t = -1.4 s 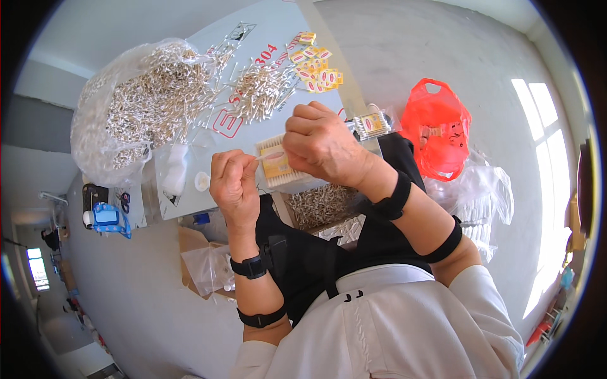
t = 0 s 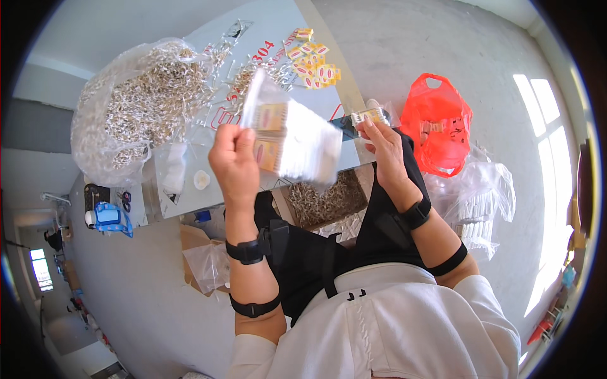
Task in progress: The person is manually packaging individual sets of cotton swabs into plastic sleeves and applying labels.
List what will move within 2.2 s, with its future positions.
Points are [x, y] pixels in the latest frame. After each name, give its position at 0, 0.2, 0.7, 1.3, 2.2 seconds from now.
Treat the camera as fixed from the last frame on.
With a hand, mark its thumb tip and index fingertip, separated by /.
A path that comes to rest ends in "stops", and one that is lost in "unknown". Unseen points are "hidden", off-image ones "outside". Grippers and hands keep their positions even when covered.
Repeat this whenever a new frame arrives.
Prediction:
left hand: [251, 131]/[249, 139] [251, 149]/[252, 155] [310, 149]/[285, 122] [314, 164]/[289, 130] [251, 154]/[256, 158]
right hand: [362, 121]/[353, 126] [366, 127]/[359, 127] [308, 142]/[301, 109] [310, 152]/[308, 111] [343, 123]/[334, 119]

